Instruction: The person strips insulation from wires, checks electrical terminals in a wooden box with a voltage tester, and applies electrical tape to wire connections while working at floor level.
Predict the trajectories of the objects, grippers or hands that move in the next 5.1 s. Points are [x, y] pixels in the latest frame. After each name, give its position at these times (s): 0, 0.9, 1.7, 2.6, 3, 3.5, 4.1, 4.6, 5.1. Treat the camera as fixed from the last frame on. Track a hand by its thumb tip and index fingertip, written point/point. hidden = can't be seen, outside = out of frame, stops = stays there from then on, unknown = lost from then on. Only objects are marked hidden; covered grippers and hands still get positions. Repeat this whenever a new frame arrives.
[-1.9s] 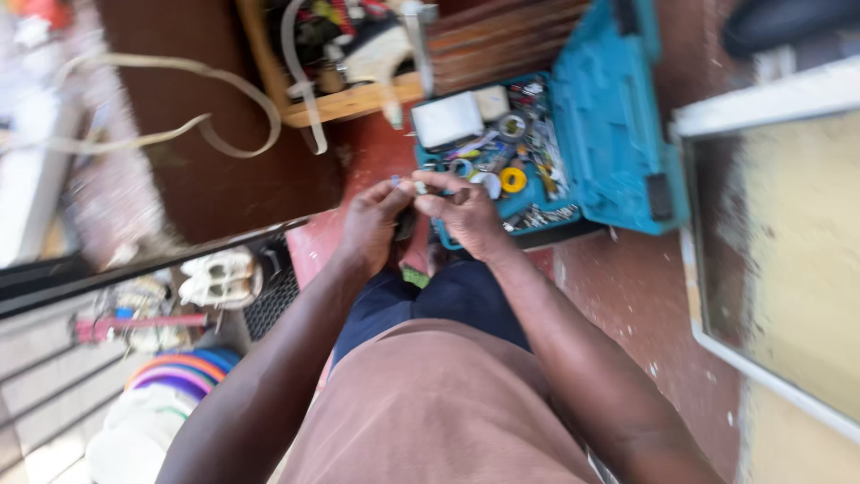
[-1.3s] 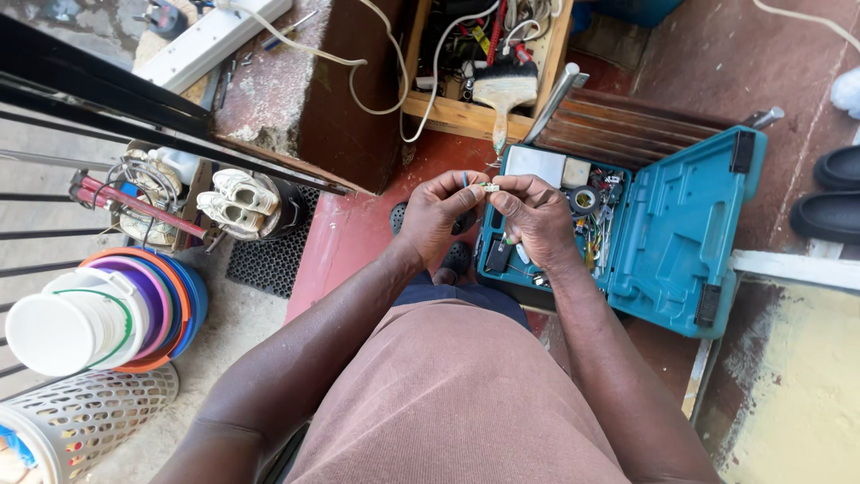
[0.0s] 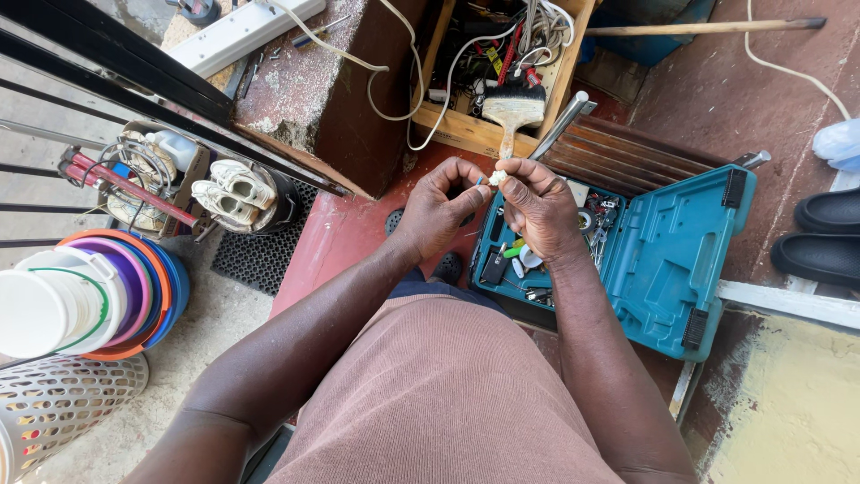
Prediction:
small white terminal connector: [497, 177] [491, 177] [484, 175] [479, 174] [475, 174] [463, 167] [447, 131] [478, 97] [494, 81]
black fitting with short coloured wires: [469, 208] [467, 212] [462, 219] [454, 216] [451, 212] [437, 197] [424, 145] [458, 106] [475, 92]
wide paintbrush: [512, 113] [512, 113] [512, 113] [512, 113] [512, 113] [512, 113] [512, 113] [525, 127] [520, 135]
left hand: [487, 191]/[481, 186] [486, 191]/[480, 186] [483, 203]/[473, 185] [477, 198]/[464, 185] [471, 182]/[463, 187] [455, 173]/[452, 167] [445, 129]/[443, 134] [476, 98]/[473, 103] [491, 85]/[488, 88]
right hand: [509, 183]/[501, 168] [507, 181]/[499, 173] [499, 176]/[491, 171] [489, 178]/[480, 175] [489, 180]/[481, 176] [476, 174]/[474, 168] [460, 142]/[455, 137] [507, 153]/[529, 147] [510, 180]/[536, 154]

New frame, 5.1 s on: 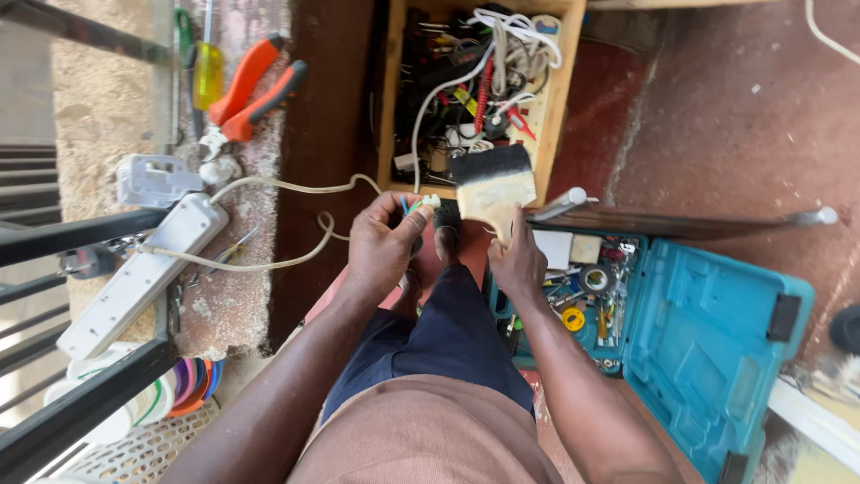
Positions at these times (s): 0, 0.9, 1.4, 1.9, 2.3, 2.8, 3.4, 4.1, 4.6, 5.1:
small white terminal connector: [431, 202] [434, 202] [435, 182] [428, 172] [427, 171] [425, 173] [420, 175] [412, 182] stops
black fitting with short coloured wires: [408, 226] [412, 226] [417, 209] [412, 201] [411, 198] [403, 195] [398, 197] [392, 203] stops
wide paintbrush: [496, 192] [484, 260] stops
left hand: [428, 210]/[426, 211] [432, 207]/[429, 208] [432, 192]/[430, 191] [427, 182]/[426, 183] [426, 181]/[422, 181] [424, 181]/[421, 183] [418, 181]/[416, 183] [411, 184]/[409, 184] [409, 186]/[409, 188] [412, 190]/[412, 192]
right hand: [494, 246]/[522, 206] [507, 229]/[509, 219] [478, 168]/[476, 151] [484, 162]/[497, 146] [480, 178]/[491, 158] [451, 164]/[456, 152] [456, 156]/[461, 146] [459, 163]/[461, 146] [464, 172]/[465, 168] [422, 174]/[417, 148]

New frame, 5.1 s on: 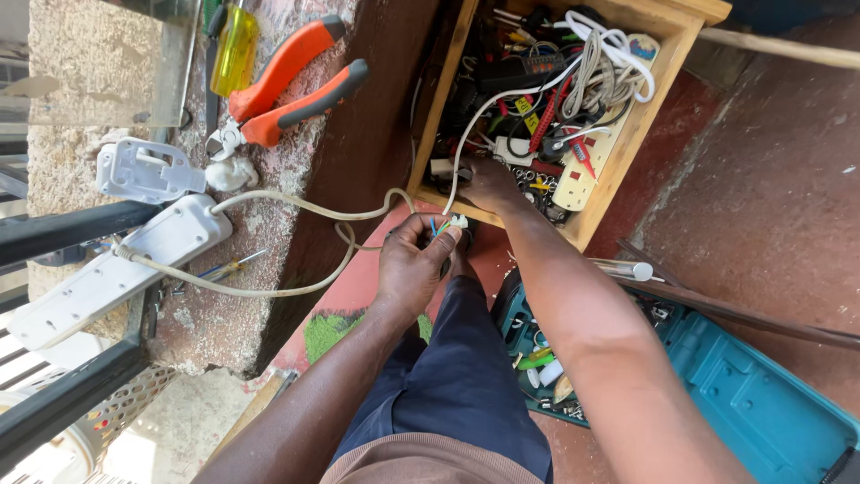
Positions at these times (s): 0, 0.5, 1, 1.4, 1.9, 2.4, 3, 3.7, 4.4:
small white terminal connector: [458, 222] [452, 222] [448, 219] [448, 215] [442, 209] [448, 203] [456, 192] [479, 184] [489, 176]
black fitting with short coloured wires: [433, 242] [426, 243] [424, 237] [423, 236] [416, 229] [421, 222] [428, 210] [447, 203] [458, 194]
bundle of white and beige cables: [605, 67] [605, 67] [605, 67] [605, 67] [605, 67] [605, 67] [582, 97] [560, 98] [525, 131]
left hand: [457, 230]/[455, 230] [449, 228]/[445, 229] [446, 228]/[444, 228] [445, 225]/[443, 226] [441, 218]/[441, 219] [446, 211]/[446, 211] [455, 199]/[457, 198] [472, 191]/[471, 190] [487, 183]/[485, 184]
right hand: [457, 188]/[457, 157] [442, 174]/[443, 156] [483, 191]/[501, 177] [481, 133]/[484, 115] [458, 145]/[476, 120] [467, 150]/[478, 132] [500, 150]/[481, 131] [583, 110]/[592, 69] [505, 162]/[520, 156]

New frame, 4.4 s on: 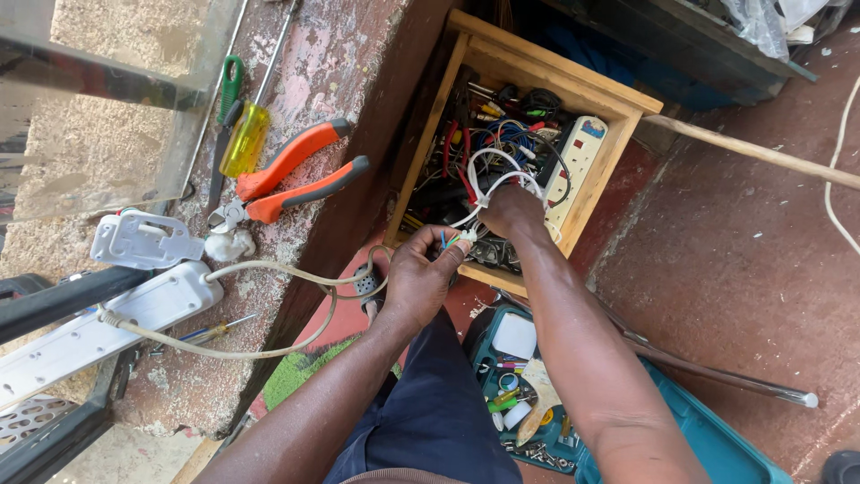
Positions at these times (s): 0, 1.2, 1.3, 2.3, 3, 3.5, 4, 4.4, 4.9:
small white terminal connector: [468, 235] [477, 206] [480, 204] [498, 201] [503, 200] [506, 201] [501, 195] [503, 192] [496, 192]
black fitting with short coloured wires: [438, 251] [447, 222] [449, 220] [469, 214] [473, 214] [475, 214] [471, 211] [471, 208] [464, 209]
bundle of white and beige cables: [500, 188] [504, 200] [529, 189] stops
coil of blue wire: [508, 137] [508, 137] [508, 137] [514, 160] [568, 184] [570, 156] [494, 165] [480, 164] [502, 105]
left hand: [465, 243]/[464, 242] [476, 214]/[472, 212] [477, 211]/[474, 211] [496, 208]/[492, 208] [503, 208]/[498, 210] [505, 208]/[500, 208] [501, 202]/[495, 202] [500, 199]/[496, 198] [493, 201]/[489, 201]
right hand: [481, 212]/[494, 206] [479, 205]/[493, 208] [513, 162]/[515, 168] [516, 178]/[533, 148] [570, 212]/[583, 189] [578, 181]/[595, 158] [512, 183]/[511, 157] [481, 200]/[482, 177] [513, 126]/[506, 108]

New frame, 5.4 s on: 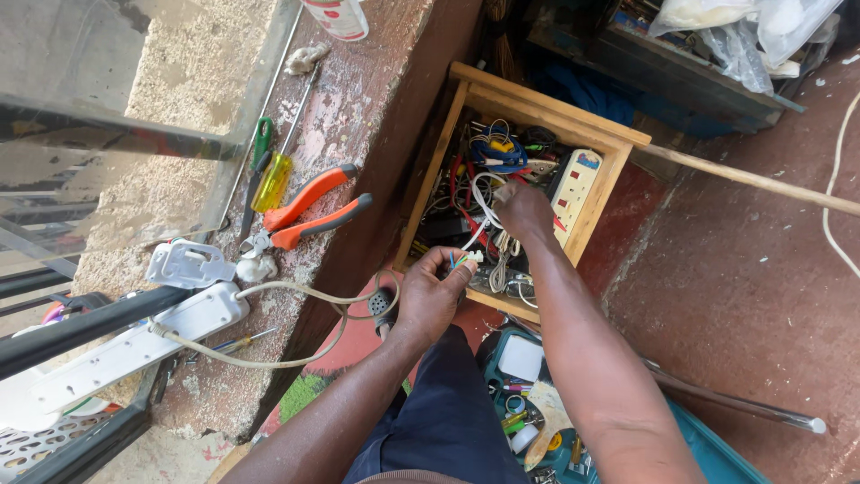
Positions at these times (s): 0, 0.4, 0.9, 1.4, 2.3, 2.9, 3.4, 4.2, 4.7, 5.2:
small white terminal connector: [474, 257] [451, 282] [323, 356] [195, 474] outside outside outside outside [158, 481] outside
black fitting with short coloured wires: [446, 272] [422, 296] [298, 385] outside outside outside outside outside outside outside
bundle of white and beige cables: [494, 208] [487, 212] [496, 231] stops
left hand: [472, 264]/[471, 264] [448, 289]/[448, 287] [318, 375]/[321, 359] outside outside outside outside outside outside outside
right hand: [496, 206]/[495, 198] [487, 217]/[493, 197] [343, 365]/[330, 340] [202, 479]/[187, 462] outside/[157, 479] outside/[149, 480] outside outside/[161, 471] outside/[163, 467] outside/[159, 483]

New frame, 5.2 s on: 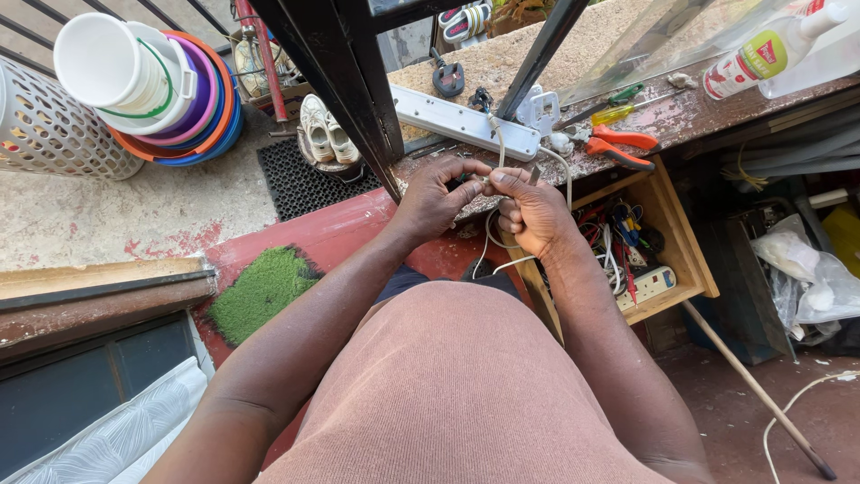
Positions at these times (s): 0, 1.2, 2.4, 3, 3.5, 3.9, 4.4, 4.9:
black fitting with short coloured wires: [456, 188] [452, 189] [465, 176] [462, 175] [519, 128] [532, 125] [549, 122] [567, 118]
left hand: [484, 186]/[488, 175] [474, 184]/[483, 173] [474, 175]/[482, 149] [490, 189]/[469, 130] [529, 136]/[532, 106] [574, 101]/[587, 87] [571, 112]/[596, 86] [481, 205]/[487, 180]
right hand: [501, 178]/[497, 176] [492, 194]/[491, 185] [485, 204]/[495, 189] [496, 198]/[507, 183] [523, 180]/[531, 173] [556, 167]/[562, 163] [563, 165]/[566, 159] [487, 200]/[495, 175]

